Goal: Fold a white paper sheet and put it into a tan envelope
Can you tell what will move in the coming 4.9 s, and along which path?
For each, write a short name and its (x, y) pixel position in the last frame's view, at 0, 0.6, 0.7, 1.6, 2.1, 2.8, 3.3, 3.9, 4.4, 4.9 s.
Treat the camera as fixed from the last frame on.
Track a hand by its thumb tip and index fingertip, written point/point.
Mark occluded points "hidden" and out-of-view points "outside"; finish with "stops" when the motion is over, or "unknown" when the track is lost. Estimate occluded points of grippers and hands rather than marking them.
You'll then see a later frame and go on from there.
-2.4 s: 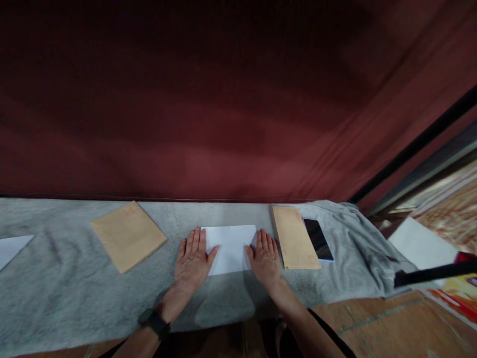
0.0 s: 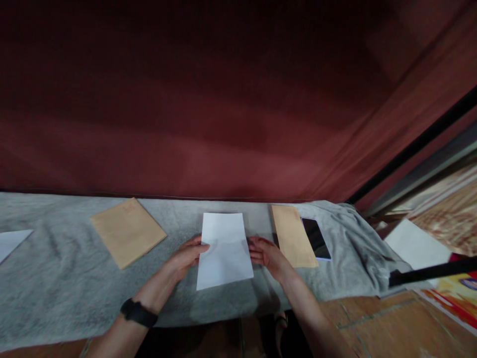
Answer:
white paper sheet: (224, 249) (224, 255) (225, 253) (225, 253) (225, 253) (225, 253) (225, 253) (226, 244) (228, 233) (218, 261)
left hand: (212, 248)/(215, 241) (206, 245)/(206, 237) (210, 244)/(211, 233) (223, 246)/(220, 230) (240, 279)/(240, 254) (226, 269)/(227, 246) (212, 238)/(208, 228) (212, 233)/(209, 239) (209, 242)/(211, 242) (208, 257)/(219, 251)
right hand: (254, 240)/(250, 239) (228, 267)/(226, 248) (230, 262)/(229, 244) (236, 238)/(236, 226) (233, 233)/(236, 221) (241, 237)/(245, 222) (225, 260)/(226, 240) (253, 234)/(252, 224) (246, 242)/(242, 228) (240, 285)/(224, 269)

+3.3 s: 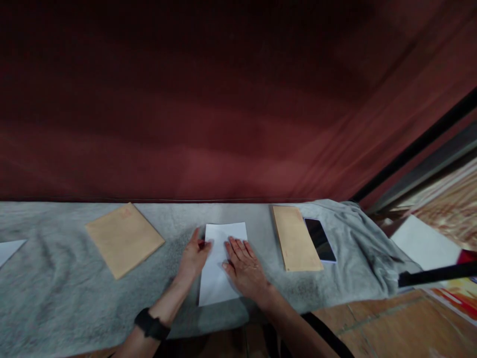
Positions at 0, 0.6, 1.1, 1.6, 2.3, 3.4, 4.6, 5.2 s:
white paper sheet: (224, 261) (226, 250) (228, 239) (218, 268) (219, 265) (219, 251) (222, 246) (221, 245)
left hand: (212, 242)/(207, 232) (211, 239)/(208, 245) (208, 249)/(210, 248) (208, 264)/(219, 257) (226, 251)/(227, 235) (201, 281)/(206, 277) (201, 242)/(198, 245) (201, 240)/(198, 242)
right hand: (225, 266)/(226, 245) (255, 238)/(253, 226) (247, 247)/(242, 232) (242, 292)/(225, 276) (234, 310)/(221, 287) (235, 272)/(231, 271) (240, 241)/(243, 244) (225, 251)/(221, 239)

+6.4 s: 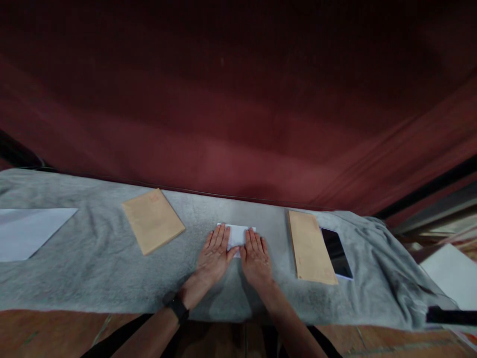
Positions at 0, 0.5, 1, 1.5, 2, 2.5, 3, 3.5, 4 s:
left hand: (235, 248)/(228, 230) (226, 245)/(220, 229) (232, 248)/(232, 231) (223, 256)/(227, 240) (223, 236)/(226, 237) (224, 237)/(221, 220) (223, 243)/(231, 228) (249, 270)/(251, 247) (252, 279)/(250, 252)
right hand: (245, 249)/(247, 233) (258, 247)/(260, 231) (239, 244)/(242, 229) (252, 245)/(254, 230) (255, 248)/(253, 232) (253, 244)/(253, 250) (265, 242)/(260, 243) (245, 250)/(244, 236) (250, 250)/(251, 235)

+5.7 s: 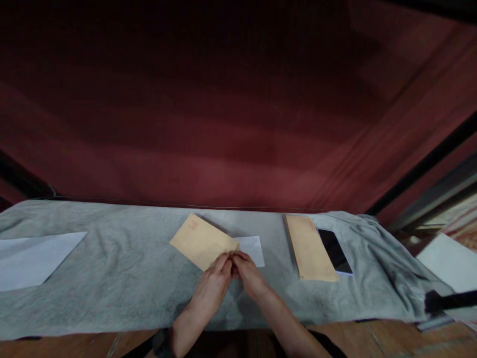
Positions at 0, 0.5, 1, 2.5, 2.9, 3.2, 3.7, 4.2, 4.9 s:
white paper sheet: (248, 251) (248, 251) (248, 251) (248, 251) (248, 251) (248, 251) (253, 242) (248, 243) (255, 245)
tan envelope: (204, 244) (212, 258) (218, 257) (231, 278) (215, 262) (195, 255) (191, 255) (191, 250) (200, 247)
left hand: (226, 271)/(234, 265) (223, 284)/(232, 242) (233, 277)/(239, 240) (222, 289)/(244, 264) (213, 278)/(225, 243) (194, 271)/(203, 234) (190, 274)/(198, 235) (195, 267)/(200, 230) (203, 265)/(208, 228)
right hand: (228, 255)/(224, 257) (246, 260)/(239, 256) (265, 244)/(263, 242) unknown

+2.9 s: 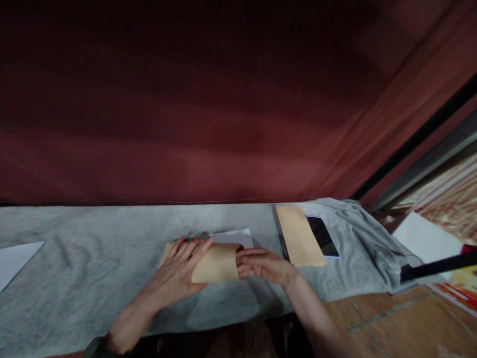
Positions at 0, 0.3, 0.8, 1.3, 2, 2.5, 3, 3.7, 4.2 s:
white paper sheet: (233, 238) (233, 238) (240, 237) (235, 238) (249, 238) (254, 241) (252, 238) hidden hidden
tan envelope: (201, 262) (181, 255) (176, 255) (175, 251) (185, 247) (201, 247) (209, 249) (224, 232) (230, 230)
left hand: (201, 278)/(212, 241) (180, 273)/(187, 233) (175, 277)/(181, 234) (181, 268)/(183, 229) (190, 265)/(193, 226) (204, 268)/(208, 228) (211, 270)/(216, 231) (221, 249)/(209, 220) (238, 257)/(236, 248)
right hand: (243, 249)/(236, 251) (244, 244)/(252, 239) (256, 233)/(260, 237) (251, 240)/(252, 245) (261, 242)/(263, 249) (248, 239)/(248, 248) (239, 249)/(234, 253) (250, 239)/(249, 239) (251, 245)/(251, 242)

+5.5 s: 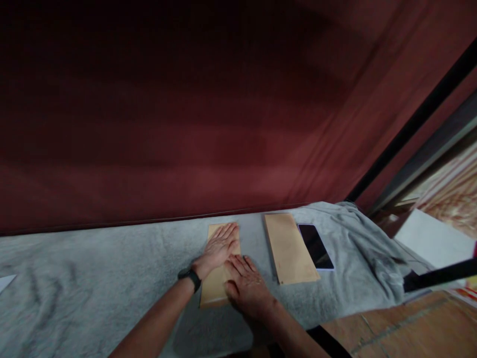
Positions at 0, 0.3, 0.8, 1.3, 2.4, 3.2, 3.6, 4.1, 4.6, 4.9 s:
left hand: (236, 243)/(239, 229) (236, 254)/(240, 239) (235, 305)/(239, 279) (219, 317)/(227, 297) (212, 311)/(224, 300) (220, 311)/(228, 291) (241, 259)/(244, 244) (236, 263)/(242, 248) (208, 297)/(209, 275) (213, 285)/(218, 265)
right hand: (229, 283)/(225, 265) (238, 279)/(227, 274) (237, 274)/(227, 266) (230, 252)/(232, 237) (238, 306)/(229, 300) (228, 322)/(227, 294) (224, 323)/(224, 295) (223, 324)/(225, 293) (220, 318)/(226, 290) (217, 308)/(226, 283)

